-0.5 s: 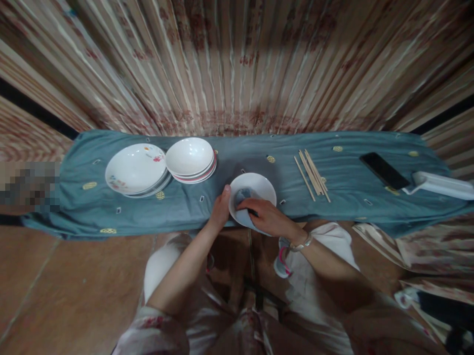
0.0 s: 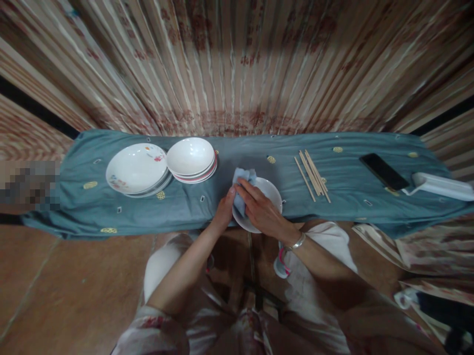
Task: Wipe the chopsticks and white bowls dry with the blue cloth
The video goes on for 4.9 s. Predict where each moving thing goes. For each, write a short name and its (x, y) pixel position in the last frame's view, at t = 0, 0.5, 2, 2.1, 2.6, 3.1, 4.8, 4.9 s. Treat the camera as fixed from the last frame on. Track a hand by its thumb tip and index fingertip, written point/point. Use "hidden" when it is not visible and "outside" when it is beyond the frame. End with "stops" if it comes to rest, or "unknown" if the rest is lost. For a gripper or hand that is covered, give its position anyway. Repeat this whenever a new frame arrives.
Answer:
blue cloth: (244, 186) (252, 186) (239, 213) (240, 211) (240, 205) (235, 215) (256, 185) (251, 196)
right hand: (248, 205)/(233, 186) (256, 193)/(254, 173) (235, 201)/(236, 203) (235, 196)/(237, 199) (241, 187)/(242, 196) (242, 212)/(238, 214) (254, 197)/(249, 193) (251, 204)/(249, 206)

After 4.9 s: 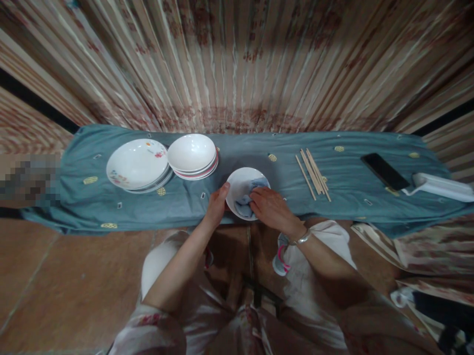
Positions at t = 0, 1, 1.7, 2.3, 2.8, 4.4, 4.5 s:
white bowl with pink flowers: (247, 193) (246, 194) (242, 186) (257, 199) (256, 202) hidden hidden
blue cloth: (252, 193) (256, 178) (244, 211) (236, 199) (244, 185) (240, 207) (240, 194)
left hand: (229, 182)/(236, 191) (228, 182)/(236, 190) (219, 178)/(228, 186) (228, 187)/(236, 200) (243, 191)/(249, 195) unknown
right hand: (252, 201)/(250, 204) (253, 192)/(248, 178) (244, 213)/(243, 206) (235, 191)/(238, 198) (249, 175)/(255, 187) (242, 202)/(226, 192) (245, 200)/(229, 186)

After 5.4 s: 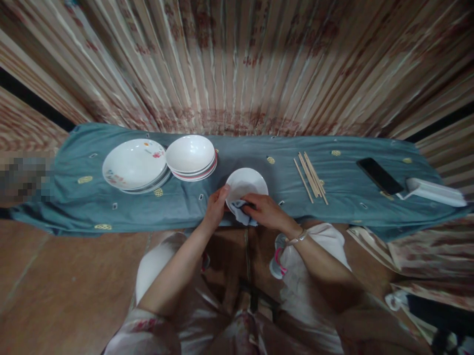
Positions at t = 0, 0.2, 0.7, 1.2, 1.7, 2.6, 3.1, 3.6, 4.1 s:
white bowl with pink flowers: (247, 190) (249, 190) (246, 196) (242, 188) (249, 179) (258, 189) (253, 190) (250, 185) (243, 193)
blue cloth: (241, 211) (240, 213) (254, 179) (247, 203) (249, 194) (286, 203) (282, 202) (278, 168) (242, 175)
left hand: (230, 184)/(237, 192) (233, 185)/(237, 197) (233, 185)/(239, 193) (227, 181)/(233, 184) (243, 187)/(239, 173) (226, 174)/(238, 178) (233, 180)/(240, 181) (240, 182)/(242, 185) (245, 187)/(249, 183)
right hand: (243, 207)/(239, 209) (240, 206)/(229, 202) (254, 191)/(246, 176) (252, 200)/(248, 200) (245, 186)/(237, 180) (281, 174)/(270, 175) (277, 175)/(272, 180) (279, 171)/(281, 154) (251, 186)/(241, 177)

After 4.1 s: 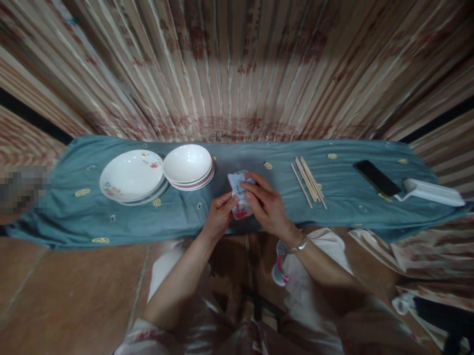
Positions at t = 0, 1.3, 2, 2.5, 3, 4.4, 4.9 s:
white bowl with pink flowers: (241, 202) (251, 195) (255, 191) (259, 184) (257, 192) (245, 183) (245, 177)
blue cloth: (239, 184) (241, 177) (247, 174) (276, 192) (268, 178) (264, 196) (251, 202)
left hand: (243, 197)/(246, 191) (257, 194)/(258, 198) (261, 192)/(261, 197) (255, 193)/(258, 195) (247, 194)/(254, 197) (243, 185)/(245, 183) (244, 189)/(248, 187)
right hand: (248, 195)/(238, 186) (247, 183)/(236, 173) (254, 179)/(243, 169) (264, 167)/(253, 172) (256, 165)/(260, 177) (256, 172)/(247, 178) (241, 188)/(238, 190)

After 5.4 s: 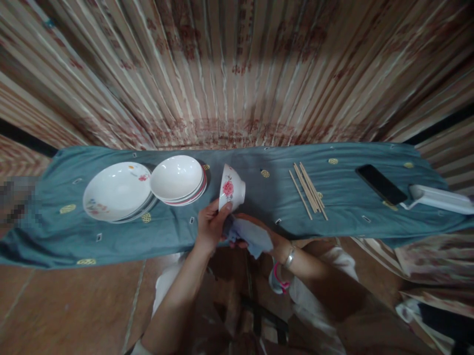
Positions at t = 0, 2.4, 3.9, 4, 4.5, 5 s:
white bowl with pink flowers: (232, 190) (245, 192) (253, 190) (246, 189) (230, 190) (228, 192)
blue cloth: (249, 236) (257, 235) (286, 211) (277, 212) (256, 208) (255, 212)
bunch of wooden chopsticks: (308, 190) (308, 190) (275, 189) (265, 191) (250, 187) (245, 188)
left hand: (234, 205)/(236, 201) (246, 203)/(250, 198) (252, 199)/(255, 195) (246, 197)/(248, 192) (230, 198)/(233, 192) (228, 197)/(230, 192)
right hand: (232, 216)/(233, 235) (248, 215)/(249, 223) (272, 194)/(274, 192) (262, 193)/(264, 193) (250, 189)/(252, 186) (244, 193)/(246, 190)

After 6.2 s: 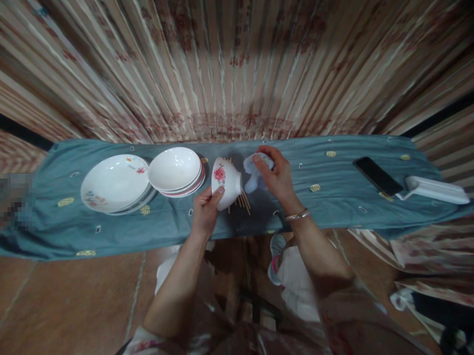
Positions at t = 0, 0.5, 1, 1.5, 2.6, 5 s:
white bowl with pink flowers: (226, 183) (242, 193) (247, 180) (236, 173) (234, 185) (241, 180)
blue cloth: (256, 170) (245, 174) (250, 194) (255, 212) (255, 185) hidden
left hand: (225, 188)/(228, 182) (243, 199)/(247, 194) (245, 196)/(249, 188) (243, 192)/(248, 186) (229, 186)/(229, 177) (252, 209)/(259, 197)
right hand: (252, 161)/(254, 153) (246, 173)/(234, 162) unknown

